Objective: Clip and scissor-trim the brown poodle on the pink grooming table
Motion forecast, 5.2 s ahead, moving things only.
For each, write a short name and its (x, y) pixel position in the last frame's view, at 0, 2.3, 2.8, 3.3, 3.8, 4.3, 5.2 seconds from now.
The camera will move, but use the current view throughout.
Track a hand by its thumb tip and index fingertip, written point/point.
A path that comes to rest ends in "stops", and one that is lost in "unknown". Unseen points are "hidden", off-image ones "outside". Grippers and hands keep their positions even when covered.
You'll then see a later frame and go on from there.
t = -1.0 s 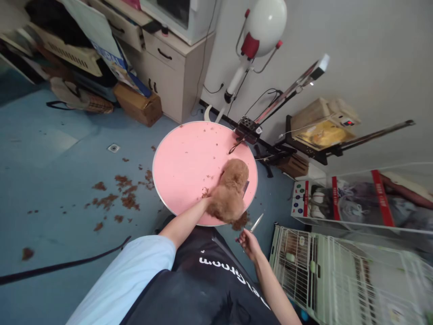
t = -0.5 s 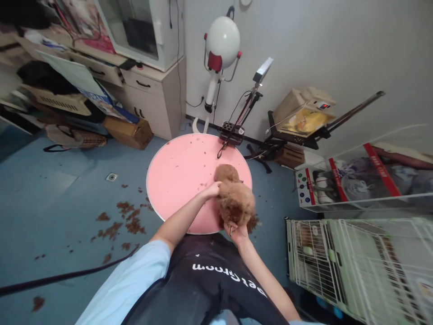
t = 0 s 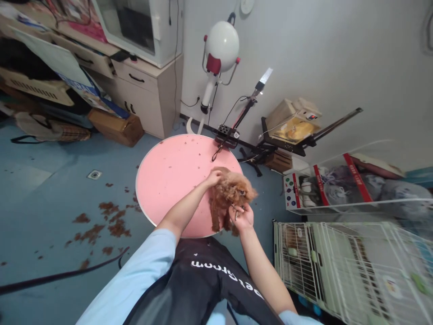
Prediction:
brown poodle: (230, 195) (225, 191) (226, 191) (226, 192) (226, 191) (232, 192) (245, 202)
metal grooming scissors: (235, 209) hidden hidden (251, 224) (243, 209) (236, 209) (224, 210)

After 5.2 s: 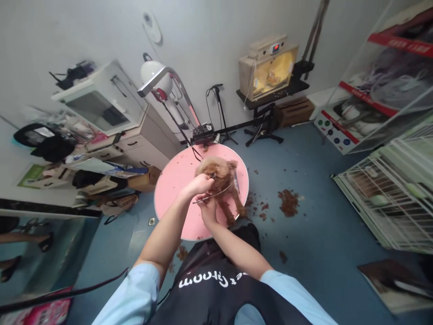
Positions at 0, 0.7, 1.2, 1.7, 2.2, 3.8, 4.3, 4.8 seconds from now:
metal grooming scissors: (211, 196) (210, 195) (213, 200) (222, 196) (225, 197) (227, 206) (224, 202) (215, 198)
right hand: (198, 198)/(201, 194) (195, 199)/(199, 194) (202, 209)/(208, 204) (213, 208)/(215, 201) (218, 208)/(220, 201) (217, 219)/(221, 214) (218, 212)/(219, 207) (205, 208)/(209, 204)

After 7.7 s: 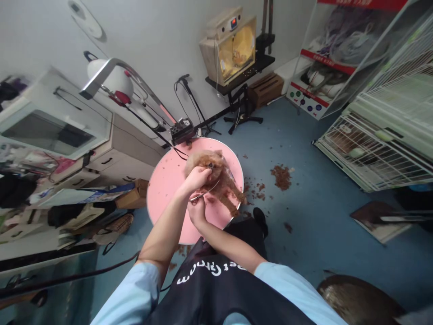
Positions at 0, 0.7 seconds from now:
right hand: (187, 197)/(192, 194) (194, 204)/(197, 199)

